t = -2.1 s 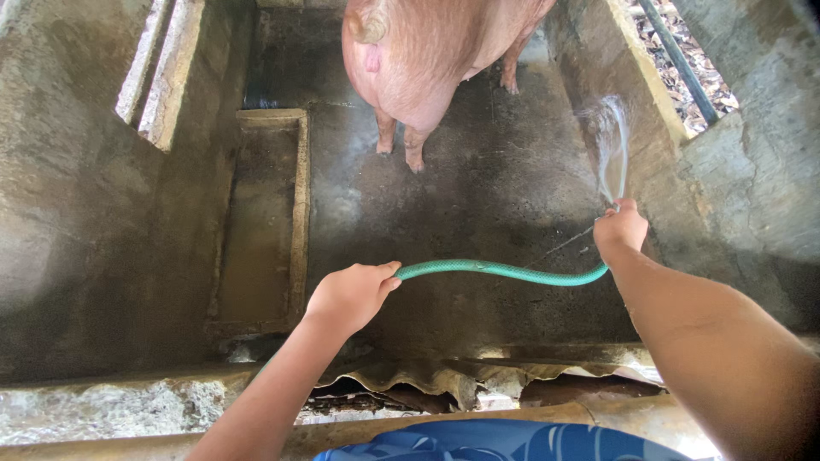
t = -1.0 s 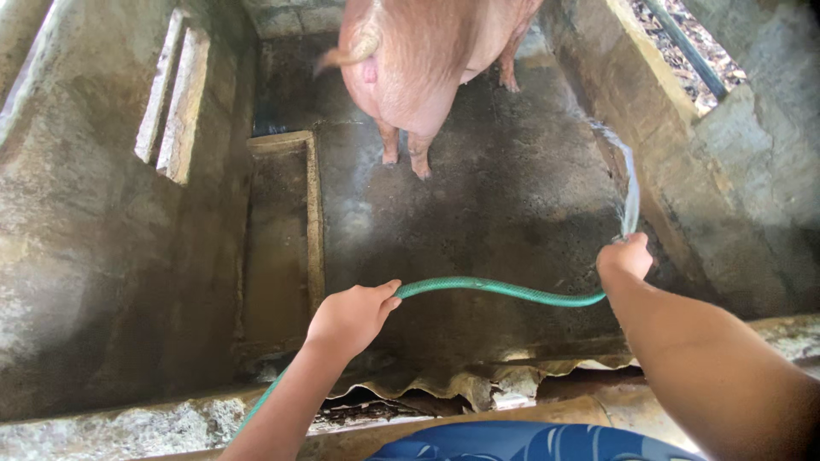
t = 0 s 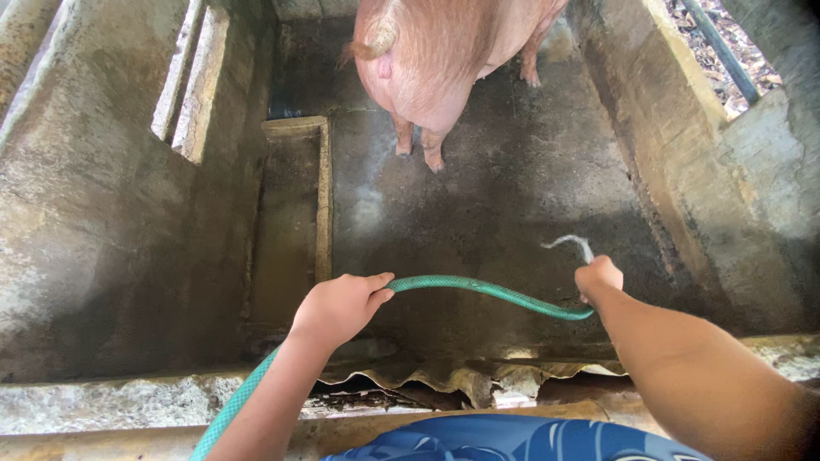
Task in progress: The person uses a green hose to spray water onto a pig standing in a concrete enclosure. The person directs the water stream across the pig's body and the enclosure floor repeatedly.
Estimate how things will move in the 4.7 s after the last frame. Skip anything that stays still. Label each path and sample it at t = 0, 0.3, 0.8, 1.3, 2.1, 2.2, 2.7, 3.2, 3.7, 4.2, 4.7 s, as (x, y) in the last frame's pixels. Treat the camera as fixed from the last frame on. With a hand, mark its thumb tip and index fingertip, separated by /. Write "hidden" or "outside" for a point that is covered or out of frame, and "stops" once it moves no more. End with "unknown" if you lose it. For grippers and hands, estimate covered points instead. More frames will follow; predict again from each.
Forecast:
green garden hose: (455, 280) (454, 273) (448, 255) (454, 291) (455, 287) (456, 288) (455, 273) (446, 262) (445, 261) (448, 261) (456, 284)
left hand: (389, 292)/(390, 277) (385, 289)/(386, 273) (377, 279)/(377, 259) (390, 299)/(393, 288) (393, 297)/(395, 284) (393, 297)/(394, 285) (389, 287)/(390, 270) (378, 282)/(377, 264) (378, 284)/(377, 264) (379, 284)/(378, 264) (396, 304)/(395, 286)
right hand: (587, 273)/(590, 270) (597, 228)/(602, 221) (593, 177)/(600, 167) (582, 288)/(581, 290) (583, 285)/(580, 287) (581, 290)/(578, 292) (578, 228)/(578, 219) (571, 193)/(575, 181) (575, 190)/(581, 177) (575, 189)/(580, 177) (597, 254)/(604, 243)

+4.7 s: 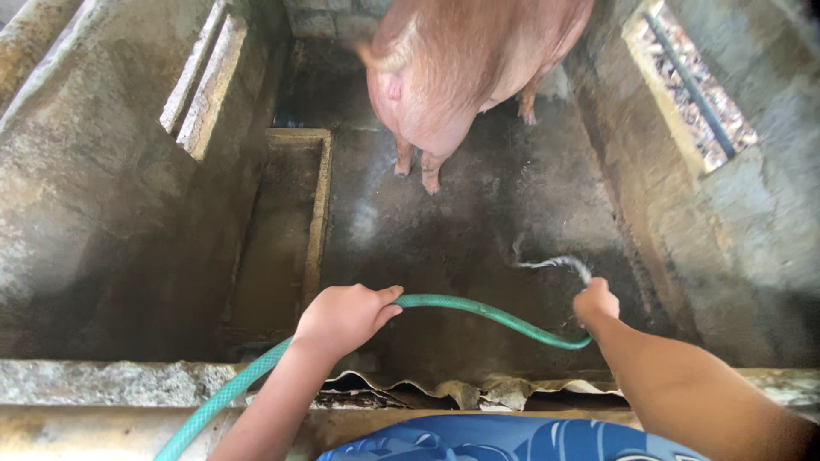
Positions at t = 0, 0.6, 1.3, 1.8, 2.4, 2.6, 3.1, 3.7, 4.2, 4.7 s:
green garden hose: (451, 302) (450, 292) (236, 320) (235, 337) (208, 340) (188, 346) (137, 357) (144, 309) (153, 303) (158, 302)
left hand: (400, 308)/(399, 292) (375, 331)/(391, 280) (64, 403)/(38, 372) (51, 431)/(37, 383) (0, 435)/outside outside outside (26, 337)/outside (38, 332)/outside (38, 332)/(0, 357)
right hand: (584, 293)/(591, 283) (594, 295)/(590, 288) (402, 278)/(403, 266) (400, 287)/(401, 281) (384, 298)/(382, 289) (357, 280)/(358, 267) (292, 258)/(289, 244) (270, 198)/(270, 189) (295, 210)/(296, 199) (301, 213)/(300, 201)

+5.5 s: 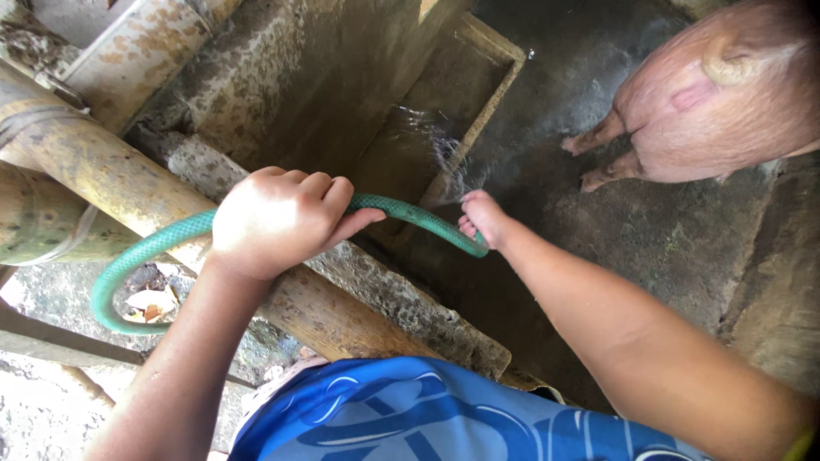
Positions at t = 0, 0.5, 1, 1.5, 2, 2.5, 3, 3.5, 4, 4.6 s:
green garden hose: (384, 205) (390, 218) (390, 220) (389, 215) (389, 219) (388, 221) (389, 220) (387, 224) stops
left hand: (379, 216)/(320, 213) (388, 226)/(329, 221) (387, 226)/(329, 221) (386, 223)/(329, 218) (382, 225)/(326, 218) (382, 228)/(328, 220) (380, 226)/(323, 219) (378, 228)/(321, 221) (379, 230)/(317, 224) (380, 235)/(321, 226)
right hand: (466, 209)/(464, 198) (477, 187)/(478, 180) (474, 200)/(477, 192) (483, 186)/(484, 178) (468, 207)/(469, 202) (456, 230)/(453, 223) (453, 242)/(449, 237) (443, 251)/(440, 248) (427, 237)/(425, 235) (470, 186)/(472, 182)

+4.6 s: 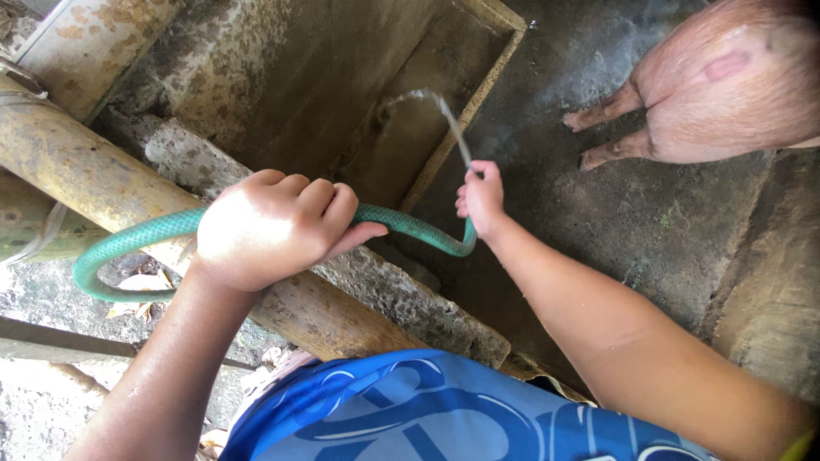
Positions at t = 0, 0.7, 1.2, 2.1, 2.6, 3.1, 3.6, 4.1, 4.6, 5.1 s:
right hand: (469, 171)/(471, 167) (508, 144)/(511, 139) (509, 166)/(509, 163) (485, 208)/(483, 200) (502, 178)/(503, 174) (495, 200)/(497, 188) (495, 198)/(495, 190) (496, 169)/(497, 161) (497, 156)/(498, 148) (510, 174)/(511, 170)

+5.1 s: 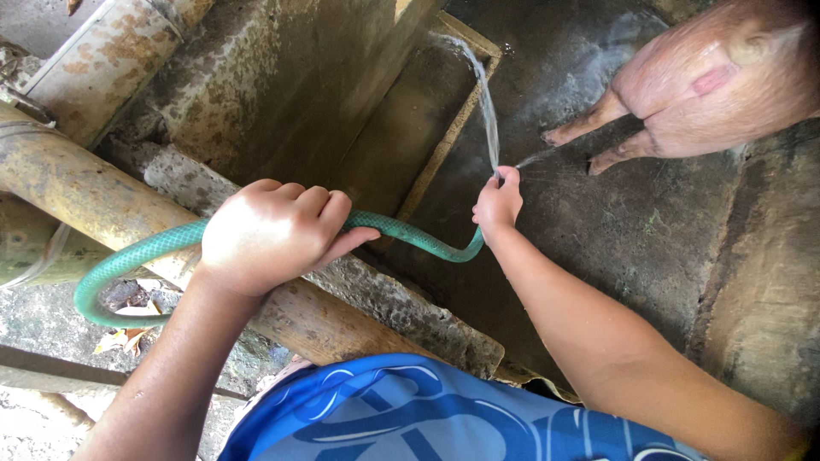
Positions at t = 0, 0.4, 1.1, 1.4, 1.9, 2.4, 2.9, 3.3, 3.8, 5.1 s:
green garden hose: (382, 224) (381, 226) (379, 233) (380, 230) (380, 236) (379, 238) (412, 276) (477, 330) (548, 369) (534, 364)
left hand: (372, 232)/(311, 225) (371, 236)/(314, 226) (369, 241)/(316, 230) (371, 241)/(319, 226) (379, 251)/(326, 239) (376, 263)/(327, 247) (415, 342)/(355, 318) (512, 426)/(472, 391) outside/(586, 445) (608, 418)/(586, 410)
right hand: (494, 177)/(494, 174) (496, 191)/(498, 186) (506, 207)/(511, 200) (494, 227)/(497, 220) (501, 230)/(503, 219) (473, 272)/(470, 270) (541, 224)/(544, 218) (524, 288)/(522, 278) (547, 306)/(543, 297) (556, 295)/(552, 289)

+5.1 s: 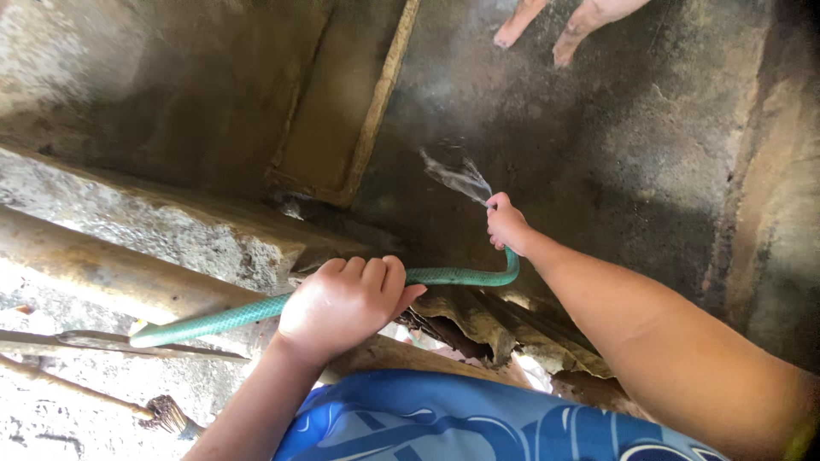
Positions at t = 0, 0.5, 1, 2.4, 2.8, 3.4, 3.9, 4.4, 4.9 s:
green garden hose: (425, 275) (435, 277) (447, 267) (450, 264) stops
left hand: (415, 289)/(375, 283) (419, 287)/(378, 273) (428, 283)/(388, 269) (428, 275)/(387, 271) (429, 270)/(384, 266) (430, 271)/(385, 265) (432, 271)/(387, 263) (429, 269)/(387, 263) (432, 280)/(386, 270)
right hand: (488, 210)/(487, 205) (487, 219)/(483, 215) (493, 209)/(491, 205) (496, 203)/(495, 201) (476, 234)/(475, 232) (476, 229)/(474, 225) (479, 234)/(477, 231) (490, 194)/(488, 188) (475, 257)/(471, 255)

